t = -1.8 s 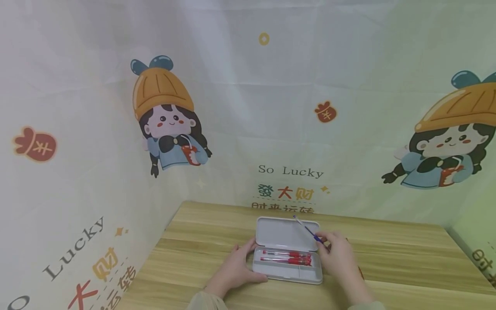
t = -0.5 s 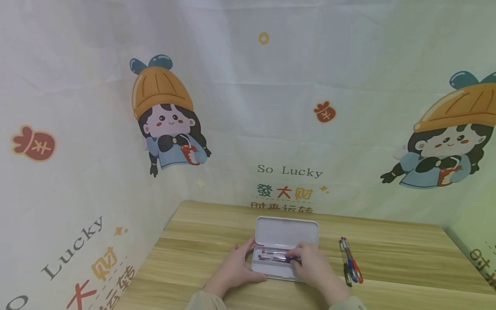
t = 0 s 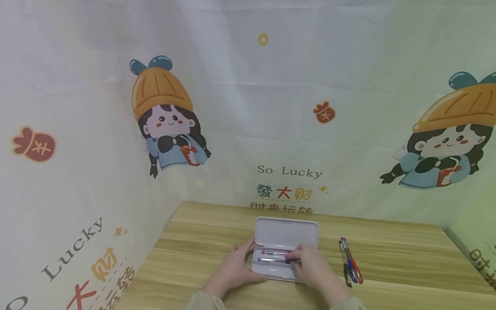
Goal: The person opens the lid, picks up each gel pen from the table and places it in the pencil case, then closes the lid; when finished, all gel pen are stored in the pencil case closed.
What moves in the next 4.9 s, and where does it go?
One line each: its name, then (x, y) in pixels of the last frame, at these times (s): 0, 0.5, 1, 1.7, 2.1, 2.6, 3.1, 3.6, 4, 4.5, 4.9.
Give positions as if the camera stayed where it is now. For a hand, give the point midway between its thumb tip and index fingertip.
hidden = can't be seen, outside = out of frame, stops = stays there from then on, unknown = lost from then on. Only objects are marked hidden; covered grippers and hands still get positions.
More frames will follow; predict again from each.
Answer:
red gel pen: (353, 260) (353, 260) (353, 260) (353, 260) (353, 260) (349, 257) (350, 257) (347, 250) (333, 240) (316, 234) (299, 239)
right hand: (280, 254) (297, 244) (321, 242) (338, 250) (342, 254) (341, 258) (341, 258) (337, 250) (324, 238) (308, 232) (295, 237)

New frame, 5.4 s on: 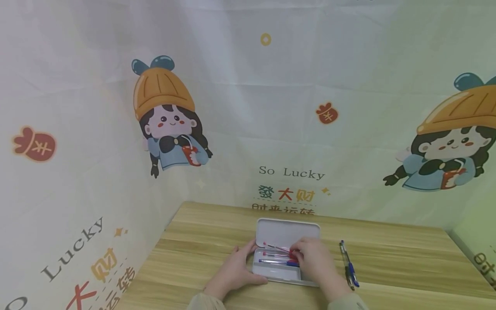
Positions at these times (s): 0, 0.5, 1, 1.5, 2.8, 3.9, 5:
blue gel pen: (349, 263) (349, 263) (349, 263) (349, 263) (349, 263) (349, 264) (329, 236)
right hand: (283, 246) (281, 249) (284, 245) (303, 235) (338, 251) (337, 261) (321, 236)

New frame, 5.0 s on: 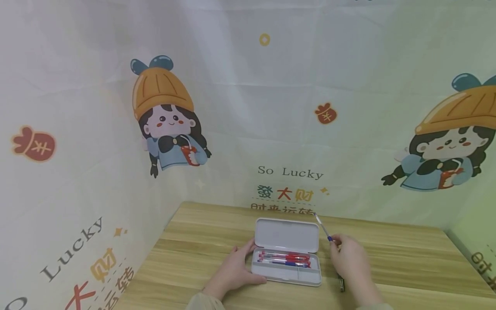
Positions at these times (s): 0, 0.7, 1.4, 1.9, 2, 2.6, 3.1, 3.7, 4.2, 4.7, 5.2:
blue gel pen: (328, 235) (292, 243) (283, 251) stops
black gel pen: (340, 274) (340, 274) (340, 274) (340, 274) (340, 274) (340, 274) (340, 274) (341, 267) (344, 266) (340, 250) (330, 235)
right hand: (319, 235) (291, 243) (282, 247) (284, 244) (288, 243) (314, 243) (323, 250) (332, 256) (334, 261) (329, 248) (319, 233)

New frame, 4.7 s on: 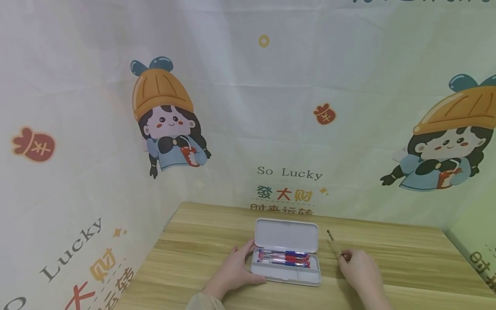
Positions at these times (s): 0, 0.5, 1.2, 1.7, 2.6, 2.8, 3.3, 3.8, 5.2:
white hinged pencil case: (287, 251) (287, 251) (287, 251) (287, 251) (287, 251) (287, 251) (286, 252) (286, 255) (285, 265)
black gel pen: (339, 250) (329, 235) (293, 239) (283, 254) (285, 257) (285, 257) (285, 257) (285, 257) hidden
right hand: (329, 248) (319, 233) (289, 238) (278, 250) (281, 228) (286, 221) (294, 215) (294, 223) (290, 267)

